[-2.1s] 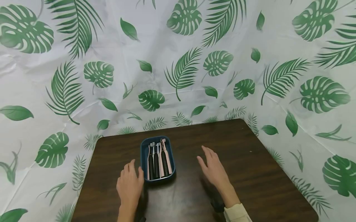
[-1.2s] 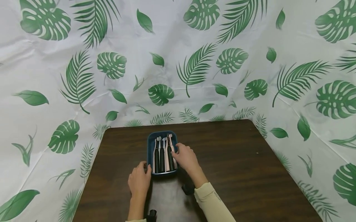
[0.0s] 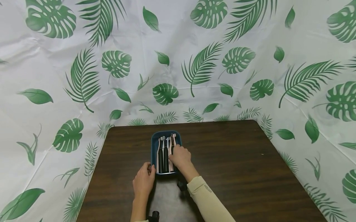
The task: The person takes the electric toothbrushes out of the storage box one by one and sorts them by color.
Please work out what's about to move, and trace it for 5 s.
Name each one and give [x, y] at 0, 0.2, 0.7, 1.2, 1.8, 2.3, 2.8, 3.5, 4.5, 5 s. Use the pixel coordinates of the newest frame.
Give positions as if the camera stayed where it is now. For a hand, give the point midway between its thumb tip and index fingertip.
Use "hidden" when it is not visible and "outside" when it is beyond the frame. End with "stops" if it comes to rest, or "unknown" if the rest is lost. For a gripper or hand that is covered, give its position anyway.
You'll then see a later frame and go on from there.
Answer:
black electric toothbrush: [173, 152] [173, 152] [173, 149] [174, 140] [187, 124] [191, 125] [191, 130] stops
right hand: [175, 153] [174, 153] [175, 152] [175, 142] [188, 127] [192, 125] [192, 129] [192, 129] [183, 138] [169, 152]

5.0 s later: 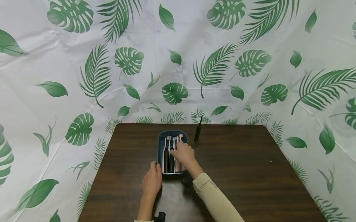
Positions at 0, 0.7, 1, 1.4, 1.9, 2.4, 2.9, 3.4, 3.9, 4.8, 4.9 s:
black electric toothbrush: [171, 158] [170, 154] [169, 152] [169, 152] [171, 150] [171, 148] [173, 145] [176, 141] [184, 136] [199, 133] [199, 133]
right hand: [176, 153] [172, 155] [171, 156] [170, 157] [172, 155] [173, 153] [174, 148] [178, 142] [185, 137] [201, 133] [201, 133]

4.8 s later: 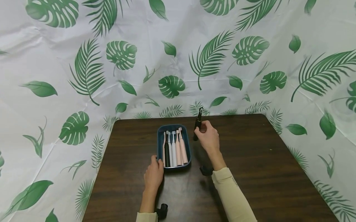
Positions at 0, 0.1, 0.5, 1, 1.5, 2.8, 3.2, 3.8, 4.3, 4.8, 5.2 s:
right hand: [199, 126] [200, 127] [201, 127] [200, 128] [200, 130] [193, 137] [183, 141] [170, 148] [169, 151] [169, 153] [168, 153]

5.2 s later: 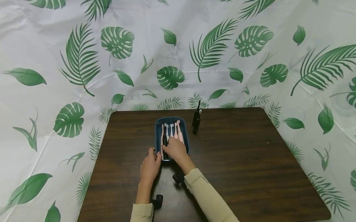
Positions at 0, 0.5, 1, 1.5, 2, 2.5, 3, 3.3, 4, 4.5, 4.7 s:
black electric toothbrush: [165, 142] [165, 142] [164, 141] [166, 138] [169, 131] [174, 128] [177, 125] [179, 124] [191, 123] [197, 125] [198, 125]
right hand: [167, 147] [166, 146] [166, 145] [167, 144] [171, 139] [176, 134] [179, 132] [182, 130] [192, 129] [198, 130] [199, 131]

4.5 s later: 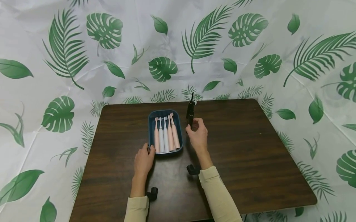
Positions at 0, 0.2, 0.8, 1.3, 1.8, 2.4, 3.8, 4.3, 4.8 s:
black electric toothbrush: [190, 118] [192, 119] [192, 123] [193, 124] stops
right hand: [192, 123] [193, 124] [194, 128] [194, 128] [194, 129] [199, 128] [175, 132] [175, 137] [176, 136]

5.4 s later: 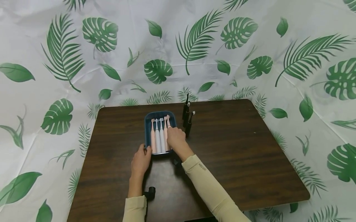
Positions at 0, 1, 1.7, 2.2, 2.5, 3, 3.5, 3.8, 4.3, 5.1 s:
pink electric toothbrush: [170, 130] [167, 132] [167, 128] [172, 124] [176, 123] [191, 122] [204, 122] [207, 118] [205, 112] [201, 110]
right hand: [171, 135] [170, 139] [170, 134] [175, 131] [179, 131] [193, 129] [204, 127] [208, 123] [206, 118] [202, 114]

